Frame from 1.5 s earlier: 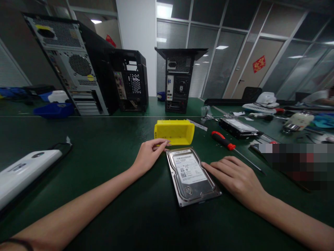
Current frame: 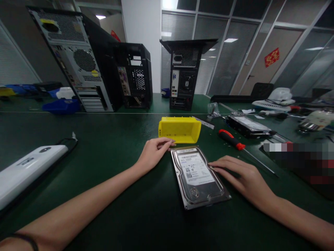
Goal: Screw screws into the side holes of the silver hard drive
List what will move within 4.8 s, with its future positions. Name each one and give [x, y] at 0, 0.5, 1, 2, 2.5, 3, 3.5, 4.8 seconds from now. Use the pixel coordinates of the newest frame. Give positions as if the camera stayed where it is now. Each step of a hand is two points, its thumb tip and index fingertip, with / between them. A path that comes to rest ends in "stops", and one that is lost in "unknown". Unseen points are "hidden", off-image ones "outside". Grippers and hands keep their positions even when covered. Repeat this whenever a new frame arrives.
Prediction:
red and black screwdriver: [237, 144] [237, 144] [237, 144] [237, 144] [237, 144] [236, 143] [252, 131] [225, 116]
right hand: [219, 171]/[210, 166] [221, 168]/[210, 164] [222, 171]/[210, 166] [224, 173]/[212, 166] [230, 168]/[218, 158] [242, 151]/[242, 142] [256, 140]/[253, 131] [226, 108]/[213, 115]

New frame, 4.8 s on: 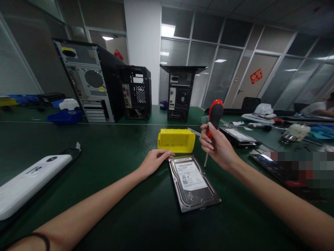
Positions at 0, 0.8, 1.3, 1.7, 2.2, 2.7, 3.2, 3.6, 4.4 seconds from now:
red and black screwdriver: [211, 130] [216, 134] [215, 135] [215, 134] [215, 135] [217, 137] [224, 137] [219, 137] [220, 137]
right hand: [211, 125]/[202, 129] [215, 131]/[207, 134] [214, 132]/[206, 135] [214, 133]/[205, 134] [214, 133]/[206, 134] [224, 126]/[211, 123] [223, 127]/[218, 129] [218, 129]/[214, 126] [217, 128]/[211, 122]

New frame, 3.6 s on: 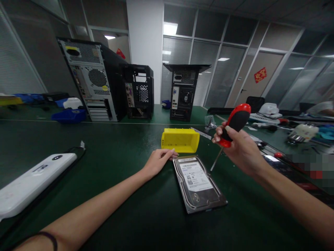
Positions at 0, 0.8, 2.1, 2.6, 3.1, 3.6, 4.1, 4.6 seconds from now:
red and black screwdriver: [228, 137] [228, 138] [227, 137] [229, 138] [227, 137] [221, 135] [227, 136] [225, 136]
right hand: [227, 129]/[222, 126] [226, 128]/[218, 122] [228, 133]/[222, 120] [222, 134]/[221, 126] [217, 139]/[219, 133] [218, 137]/[214, 126] [223, 136]/[217, 124] [217, 139]/[218, 132]

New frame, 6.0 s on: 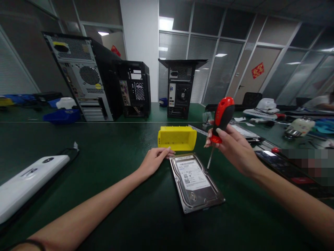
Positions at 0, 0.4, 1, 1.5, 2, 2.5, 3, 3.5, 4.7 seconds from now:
red and black screwdriver: [218, 133] [227, 135] [224, 134] [224, 134] [229, 135] [232, 135] [228, 134] stops
right hand: [219, 131]/[211, 125] [219, 132]/[217, 124] [217, 133]/[221, 124] [224, 127]/[221, 124] [229, 123]/[223, 122] [238, 118]/[231, 123] [236, 118]/[228, 121] [238, 117]/[224, 115] [243, 117]/[224, 117]

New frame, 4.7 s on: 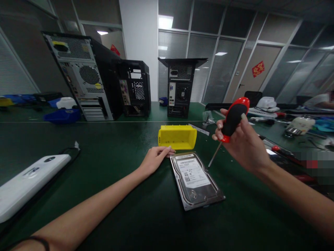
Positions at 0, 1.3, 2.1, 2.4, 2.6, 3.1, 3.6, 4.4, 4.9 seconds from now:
right hand: [243, 115]/[224, 116] [243, 116]/[229, 129] [239, 116]/[222, 119] [228, 123]/[230, 133] [232, 121]/[224, 122] [227, 122]/[223, 124] [225, 124]/[223, 125] [222, 126]/[217, 118] [216, 135]/[212, 119]

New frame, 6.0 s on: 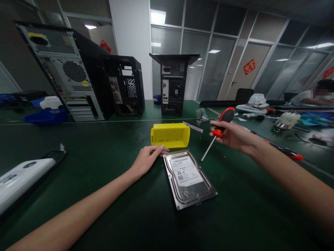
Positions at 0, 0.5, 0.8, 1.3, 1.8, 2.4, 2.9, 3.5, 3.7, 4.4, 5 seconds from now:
red and black screwdriver: [219, 130] [227, 129] [228, 139] [228, 143] [228, 146] stops
right hand: [212, 124]/[212, 124] [215, 132]/[219, 125] [220, 138]/[222, 135] [222, 141]/[223, 137] [218, 144]/[219, 141] [217, 146]/[219, 143] [184, 169]/[179, 167] [173, 177]/[172, 177] [173, 177]/[171, 177] [175, 176]/[171, 176] [176, 177]/[173, 176]

